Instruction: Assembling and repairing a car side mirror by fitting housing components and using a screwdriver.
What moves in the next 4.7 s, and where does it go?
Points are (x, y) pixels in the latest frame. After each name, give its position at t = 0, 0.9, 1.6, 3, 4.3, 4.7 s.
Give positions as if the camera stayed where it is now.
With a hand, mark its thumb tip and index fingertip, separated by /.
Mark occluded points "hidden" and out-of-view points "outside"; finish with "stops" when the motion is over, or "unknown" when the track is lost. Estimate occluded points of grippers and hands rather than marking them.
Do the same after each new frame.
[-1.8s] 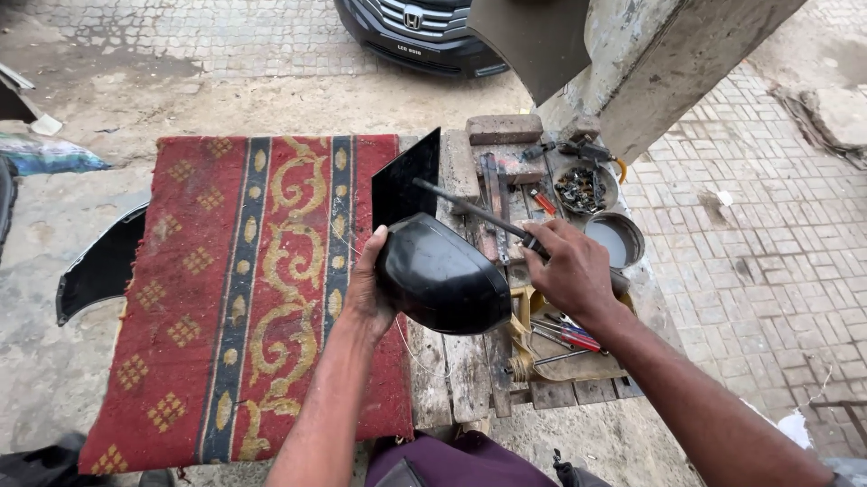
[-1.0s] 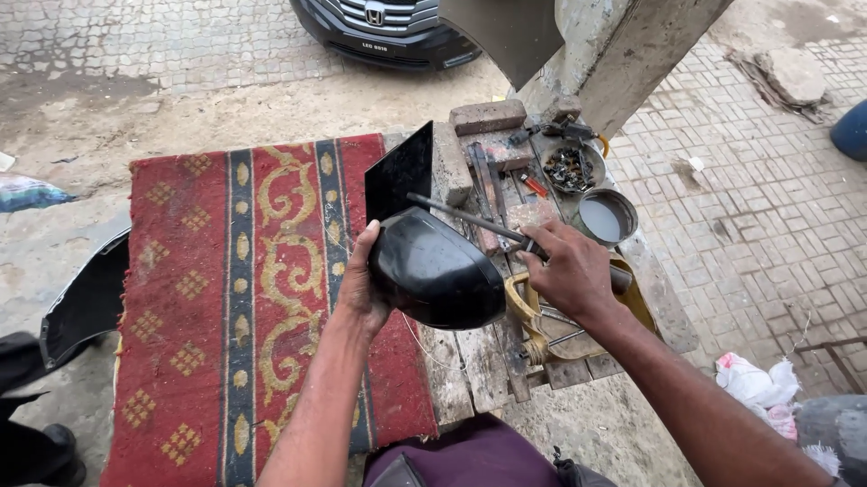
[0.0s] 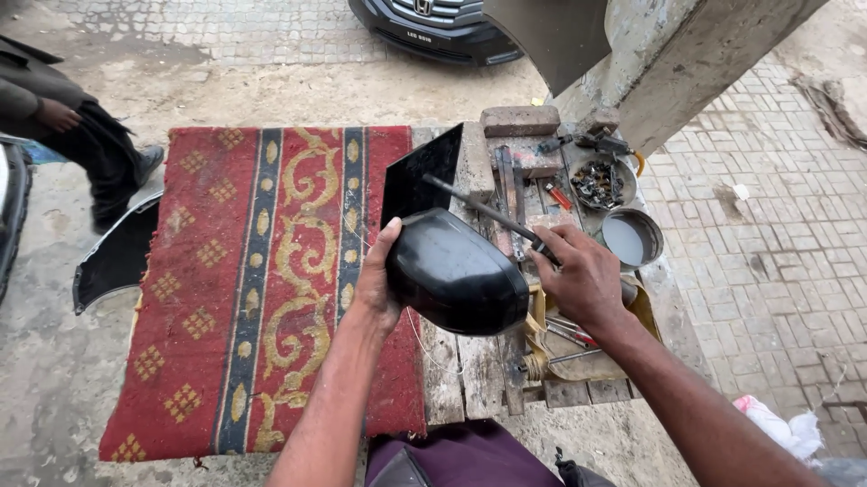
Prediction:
black car side mirror: (448, 260) (455, 264) (452, 261) (451, 278) (451, 284) (454, 287)
long metal tool with wooden handle: (531, 238) (542, 241) (545, 245) (541, 256) (539, 261) (532, 259)
left hand: (404, 216)/(420, 229) (417, 216)/(416, 235) (410, 218)/(422, 230) (414, 236)/(416, 245) (416, 239)/(411, 255) (417, 238)/(410, 258)
right hand: (533, 253)/(534, 232) (544, 257)/(547, 234) (543, 260)/(547, 236) (541, 271)/(543, 248) (541, 277)/(541, 255) (537, 276)/(533, 253)

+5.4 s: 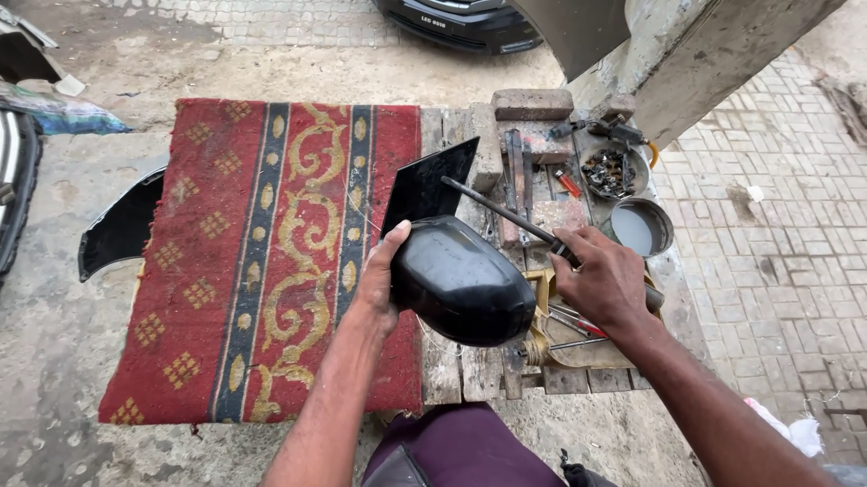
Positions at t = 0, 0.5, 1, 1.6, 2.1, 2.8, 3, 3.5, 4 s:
left hand: (418, 216)/(409, 238) (417, 218)/(408, 239) (413, 219)/(411, 237) (414, 213)/(418, 229) (411, 206)/(419, 221) (418, 206)/(412, 227) stops
right hand: (554, 258)/(554, 232) (544, 269)/(543, 244) (544, 265)/(545, 240) (540, 262)/(541, 240) (544, 255)/(546, 231) (538, 260)/(539, 236) (547, 252)/(547, 228) (541, 264)/(537, 241) (542, 257)/(541, 235)

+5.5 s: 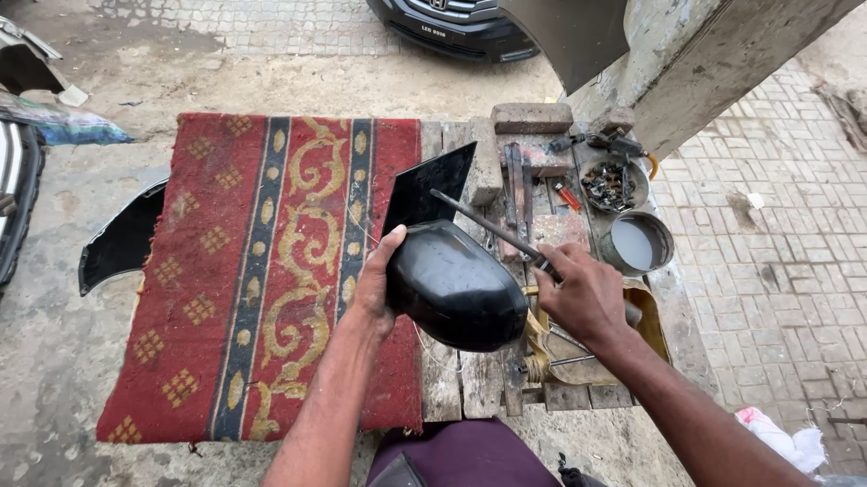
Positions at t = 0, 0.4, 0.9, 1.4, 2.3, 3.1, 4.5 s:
black car side mirror: (448, 273) (454, 276) (451, 276) (449, 279) (449, 281) (458, 285) (461, 260)
long metal tool with wooden handle: (535, 254) (532, 247) (535, 253) (552, 251) (565, 244) (549, 246) (551, 227)
left hand: (416, 221)/(409, 241) (419, 223)/(412, 244) (416, 226)/(407, 246) (414, 226)/(405, 247) (417, 229)/(412, 248) (420, 233)/(409, 252) (422, 215)/(436, 225)
right hand: (536, 274)/(537, 251) (532, 268)/(532, 245) (538, 272)/(537, 250) (552, 265)/(556, 245) (565, 259)/(567, 236) (546, 262)/(550, 239) (544, 232)/(550, 231)

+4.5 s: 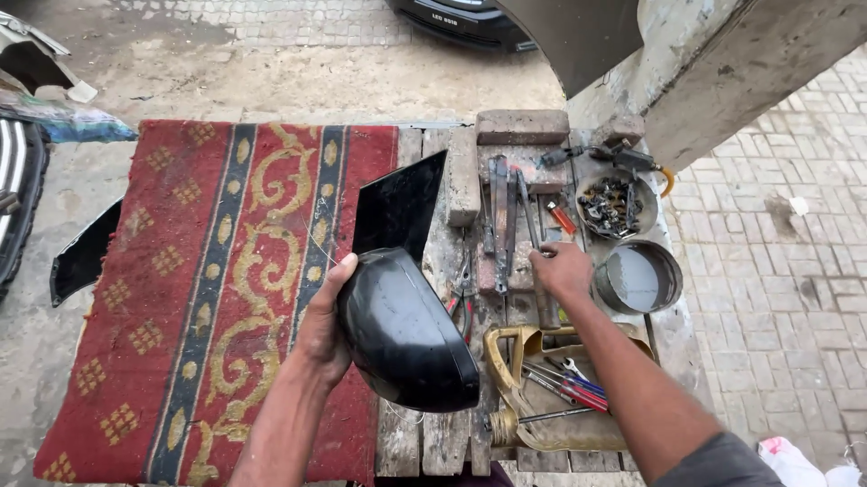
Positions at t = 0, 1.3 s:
black car side mirror: (404, 308) (353, 348)
long metal tool with wooden handle: (538, 252) (521, 268)
left hand: (353, 257)/(379, 264) (303, 283)/(338, 294)
right hand: (528, 257)/(537, 255) (420, 336)/(376, 309)

